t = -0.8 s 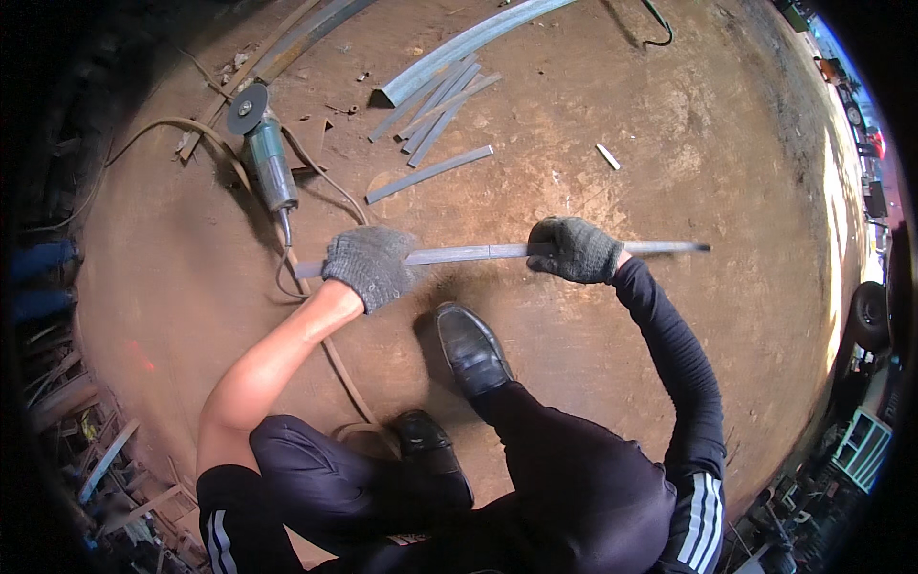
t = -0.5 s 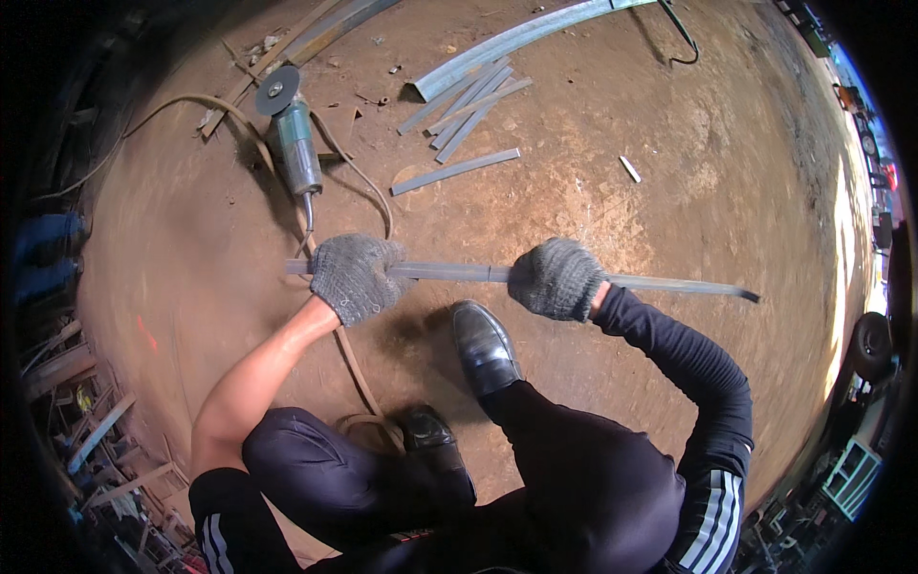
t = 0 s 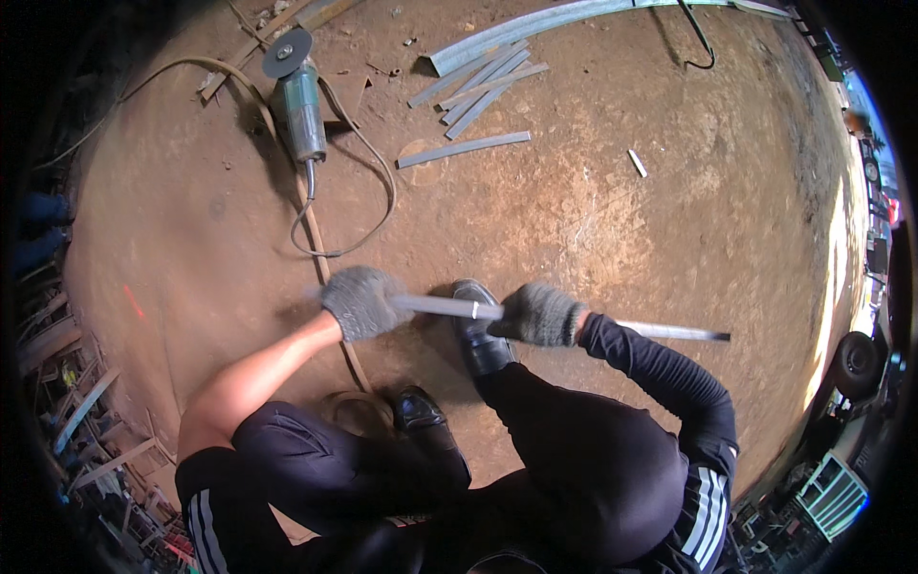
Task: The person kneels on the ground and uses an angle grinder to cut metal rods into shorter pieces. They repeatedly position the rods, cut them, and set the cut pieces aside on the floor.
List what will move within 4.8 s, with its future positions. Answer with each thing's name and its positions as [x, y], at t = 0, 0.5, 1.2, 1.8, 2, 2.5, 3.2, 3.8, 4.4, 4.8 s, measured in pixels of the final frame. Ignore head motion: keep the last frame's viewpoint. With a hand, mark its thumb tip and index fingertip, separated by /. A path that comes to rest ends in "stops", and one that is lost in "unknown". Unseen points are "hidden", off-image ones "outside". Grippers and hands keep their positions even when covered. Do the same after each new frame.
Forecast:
long flat metal strip with bent tip: [509, 314] [511, 304] [497, 384] [494, 362] [516, 317] [507, 177] [539, 281] [652, 241] [596, 244] [577, 224]
short gray metal strip: hidden hidden hidden hidden hidden hidden hidden [328, 121] [497, 182] [490, 187]
left hand: [403, 309]/[386, 301] [361, 340]/[351, 330] [378, 386]/[367, 389] [412, 379]/[396, 382] [420, 334]/[411, 345] [481, 176]/[478, 192] [350, 284]/[329, 281] [309, 142]/[300, 161] [486, 204]/[466, 194] [477, 195]/[463, 187]
right hand: [499, 327]/[517, 316] [573, 308]/[587, 305] [557, 405]/[564, 401] [554, 398]/[569, 395] [561, 362]/[577, 366] [507, 270]/[511, 276] [609, 295]/[625, 299] [640, 241]/[658, 257] [572, 249]/[584, 243] [588, 223]/[595, 198]

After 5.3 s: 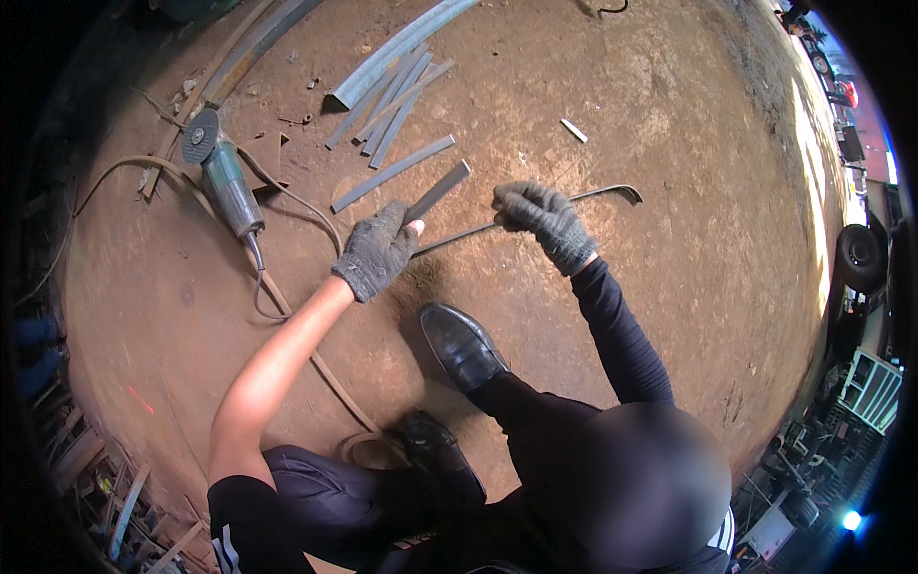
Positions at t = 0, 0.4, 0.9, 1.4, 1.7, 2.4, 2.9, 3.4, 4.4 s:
short gray metal strip: [423, 205] [441, 241] [464, 177] [478, 187] [467, 192] [473, 125] [473, 126] [473, 125] [422, 158]
short brownish metal strip: [404, 98] [404, 98] [404, 98] [408, 94] [434, 115] [456, 123] [457, 123] [458, 121] [410, 154]
left hand: [416, 225]/[406, 216] [446, 240]/[445, 246] [371, 121]/[361, 117] [388, 123]/[379, 114] [423, 136]/[418, 133] [450, 171]/[451, 154] [448, 170]/[448, 152] [448, 165]/[447, 149] [419, 194]/[423, 182]
right hand: [506, 200]/[493, 193] [443, 264]/[441, 259] [462, 180]/[456, 179] [471, 191]/[462, 197] [464, 197]/[455, 199] [470, 142]/[461, 138] [467, 143]/[461, 138] [470, 138]/[464, 133] [421, 167]/[418, 165]

